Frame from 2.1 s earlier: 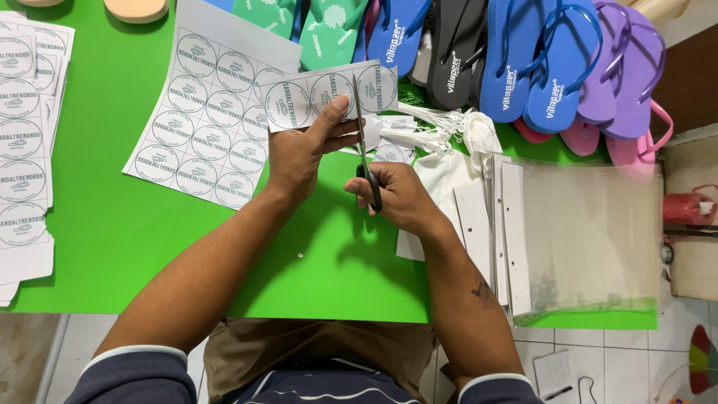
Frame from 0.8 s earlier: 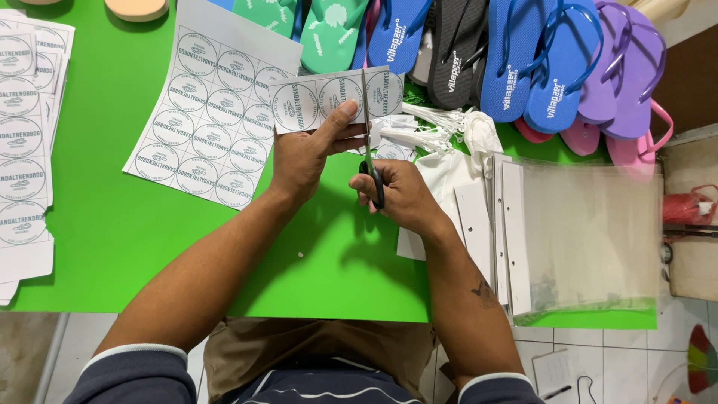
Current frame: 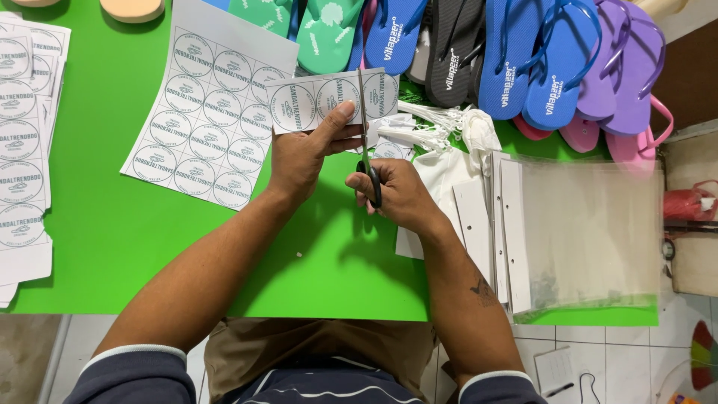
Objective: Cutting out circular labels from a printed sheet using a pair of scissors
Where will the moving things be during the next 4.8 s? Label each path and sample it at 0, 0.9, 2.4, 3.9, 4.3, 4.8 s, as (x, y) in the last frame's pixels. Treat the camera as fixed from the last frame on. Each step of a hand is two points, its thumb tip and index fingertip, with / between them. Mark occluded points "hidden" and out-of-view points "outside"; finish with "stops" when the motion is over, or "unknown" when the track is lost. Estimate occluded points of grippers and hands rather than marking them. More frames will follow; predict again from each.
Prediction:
black-handled scissors: (365, 148) (431, 118) (475, 126) (458, 130) (453, 132) (380, 145)
paper strip of round labels: (315, 103) (297, 106) stops
single round paper label: (381, 94) (355, 115) (355, 115) (365, 121) (368, 134) (340, 109)
left hand: (352, 112)/(353, 111) (282, 91)/(325, 141) (368, 157)/(340, 133) (372, 128)/(362, 137) (377, 138)/(366, 142) (348, 108)/(338, 116)
right hand: (348, 174)/(361, 198) (426, 119)/(394, 154) (431, 112)/(434, 121) (397, 127)/(411, 125) (391, 134)/(418, 121) (366, 163)/(352, 181)

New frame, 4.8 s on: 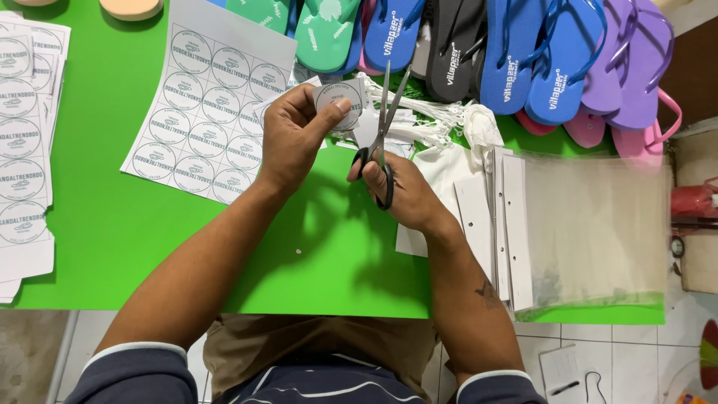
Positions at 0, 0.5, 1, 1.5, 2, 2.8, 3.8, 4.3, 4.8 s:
black-handled scissors: (379, 140) (367, 151) (367, 150) (366, 148) (366, 147) (365, 145) (443, 114) (509, 116) (482, 120)
single round paper label: (339, 104) (341, 106) (342, 110) (343, 110) (342, 109) (341, 109) (337, 106) (364, 126) (372, 132)
left hand: (347, 103)/(336, 112) (345, 106)/(334, 116) (350, 108)/(339, 118) (351, 109)/(339, 117) (350, 107)/(337, 116) (346, 107)/(334, 117) (346, 102)/(336, 115) (361, 130)/(359, 131) (369, 141)/(365, 134)
right hand: (365, 158)/(352, 177) (348, 171)/(355, 196) (348, 170)/(356, 198) (347, 167)/(357, 198) (347, 166)/(359, 198) (349, 169)/(361, 197) (448, 114)/(399, 145) (504, 103)/(455, 117) (412, 119)/(430, 116)

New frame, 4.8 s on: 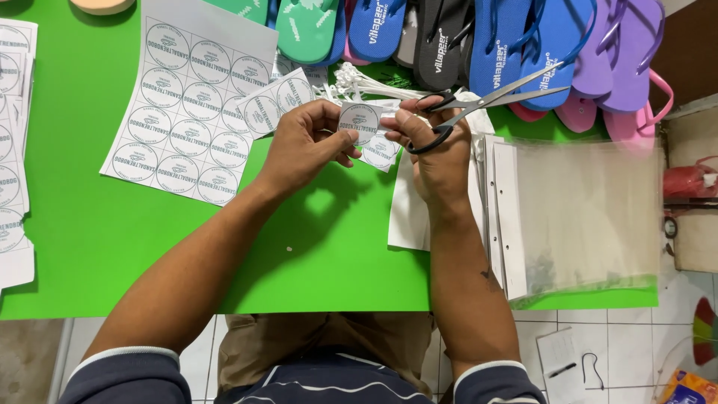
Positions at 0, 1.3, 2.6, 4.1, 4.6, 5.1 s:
black-handled scissors: (471, 108) (457, 116) (458, 119) (381, 116) (353, 140) (352, 140)
single round paper label: (359, 123) (360, 129) (362, 153) (329, 101) (323, 97) (324, 95)
left hand: (356, 133)/(352, 126) (366, 136)/(357, 140) (377, 163)/(368, 147) (337, 95)/(333, 105) (331, 90)/(321, 105) (330, 89)/(322, 107)
right hand: (399, 109)/(418, 105) (384, 122)/(416, 109) (382, 124)/(416, 110) (360, 139)/(355, 159) (336, 165)/(337, 186) (334, 164)/(341, 191)

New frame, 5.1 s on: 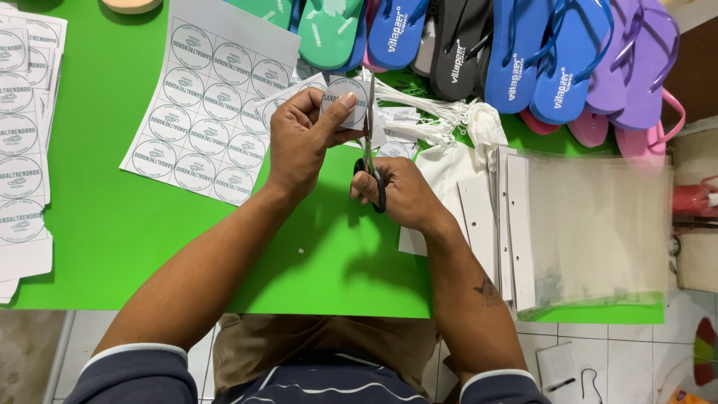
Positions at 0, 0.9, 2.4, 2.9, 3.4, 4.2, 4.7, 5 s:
single round paper label: (344, 102) (343, 103) (334, 107) (334, 110) (333, 110) (328, 106) (325, 105) (323, 103)
right hand: (351, 170)/(356, 196) (351, 169)/(357, 197) (348, 177)/(363, 202) (348, 179)/(363, 203) (350, 180)/(365, 204) (351, 183)/(369, 205) stops

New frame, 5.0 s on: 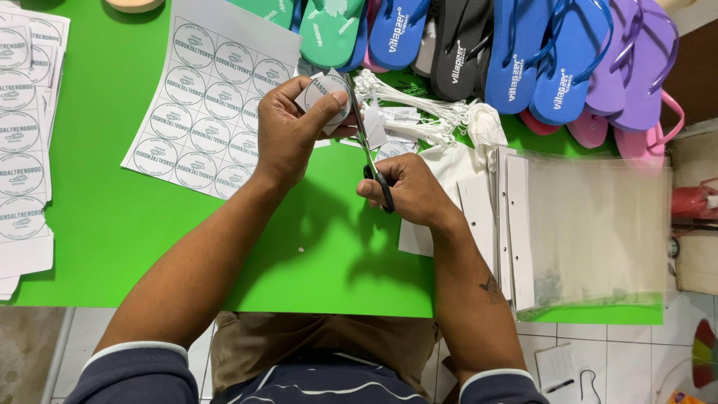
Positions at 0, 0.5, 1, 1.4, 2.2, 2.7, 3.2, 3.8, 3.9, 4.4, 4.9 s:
black-handled scissors: (366, 148) (366, 148) (366, 147) (398, 132) (372, 146) (368, 148) stops
single round paper label: (324, 101) (322, 97) (322, 97) (342, 113) (339, 105) stops
left hand: (345, 96)/(336, 101) (347, 95)/(337, 100) (345, 93)/(335, 100) (362, 110)/(347, 115) (354, 98)/(345, 110) stops
right hand: (353, 184)/(372, 204) (353, 184)/(372, 204) (354, 184)/(375, 203) (385, 146)/(373, 177) (360, 169)/(358, 192) (355, 170)/(355, 194) stops

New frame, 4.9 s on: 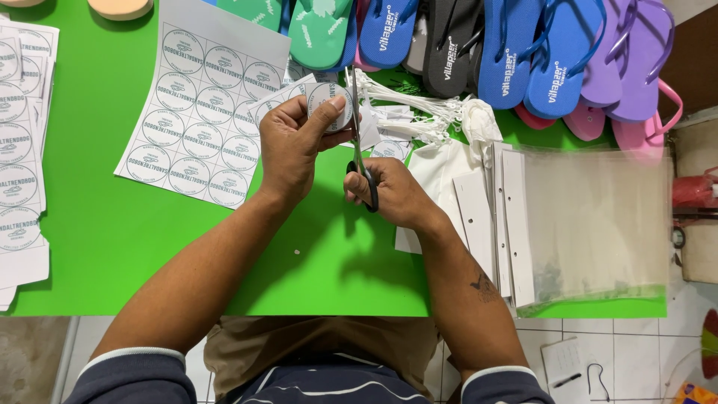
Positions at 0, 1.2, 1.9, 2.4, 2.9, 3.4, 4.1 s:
black-handled scissors: (358, 146) (356, 147) (358, 148) (359, 148) (359, 148) (433, 118) (456, 120)
single round paper label: (329, 107) (323, 103) (321, 102) (319, 102) (316, 102) (347, 126) (367, 136)
left hand: (341, 101)/(336, 112) (338, 101)/(331, 111) (337, 105)/(329, 111) (339, 103)/(330, 109) (338, 104)/(330, 109) (356, 127)/(357, 130) (369, 131)/(364, 127)
right hand: (343, 171)/(349, 197) (345, 178)/(357, 201) (348, 180)/(364, 202) (348, 182)/(367, 204) (350, 184)/(368, 204) (374, 133)/(384, 127) (390, 126)/(418, 118)

